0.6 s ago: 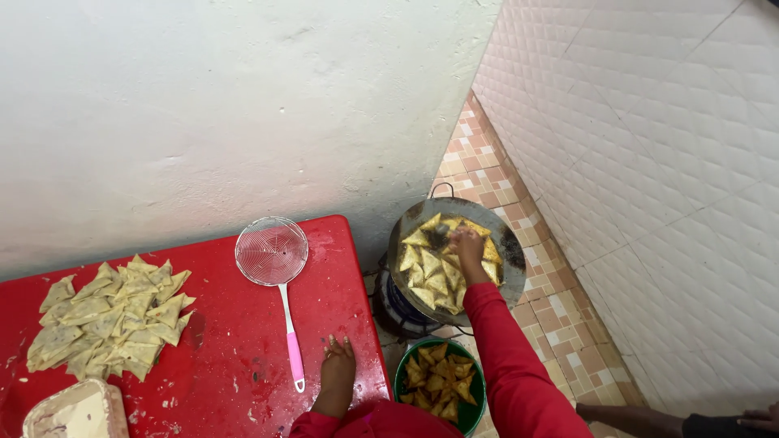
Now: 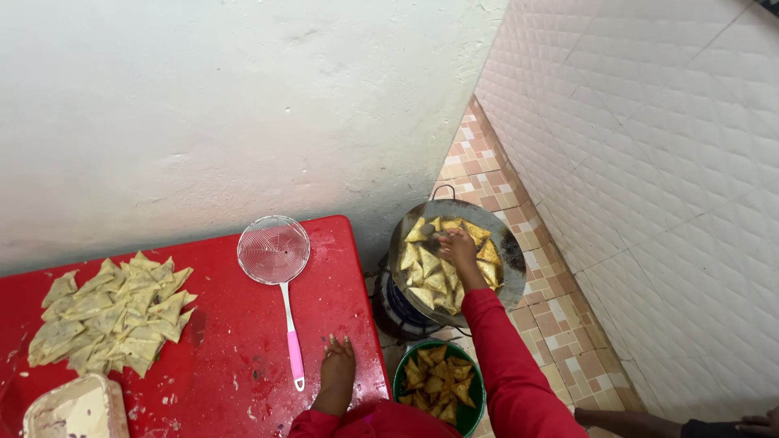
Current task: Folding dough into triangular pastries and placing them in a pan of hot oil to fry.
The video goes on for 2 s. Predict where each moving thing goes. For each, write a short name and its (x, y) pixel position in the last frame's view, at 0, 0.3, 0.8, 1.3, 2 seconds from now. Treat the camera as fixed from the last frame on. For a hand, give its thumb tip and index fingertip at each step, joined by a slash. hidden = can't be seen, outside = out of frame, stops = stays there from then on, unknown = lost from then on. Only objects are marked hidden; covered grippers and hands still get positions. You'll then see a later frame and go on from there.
small metal spoon: (431, 232) (469, 249) (454, 262) (489, 256) (475, 280)
right hand: (451, 236)/(446, 232) (475, 244)/(469, 243) (468, 258)/(466, 256) (505, 253)/(500, 250) (495, 269)/(488, 267)

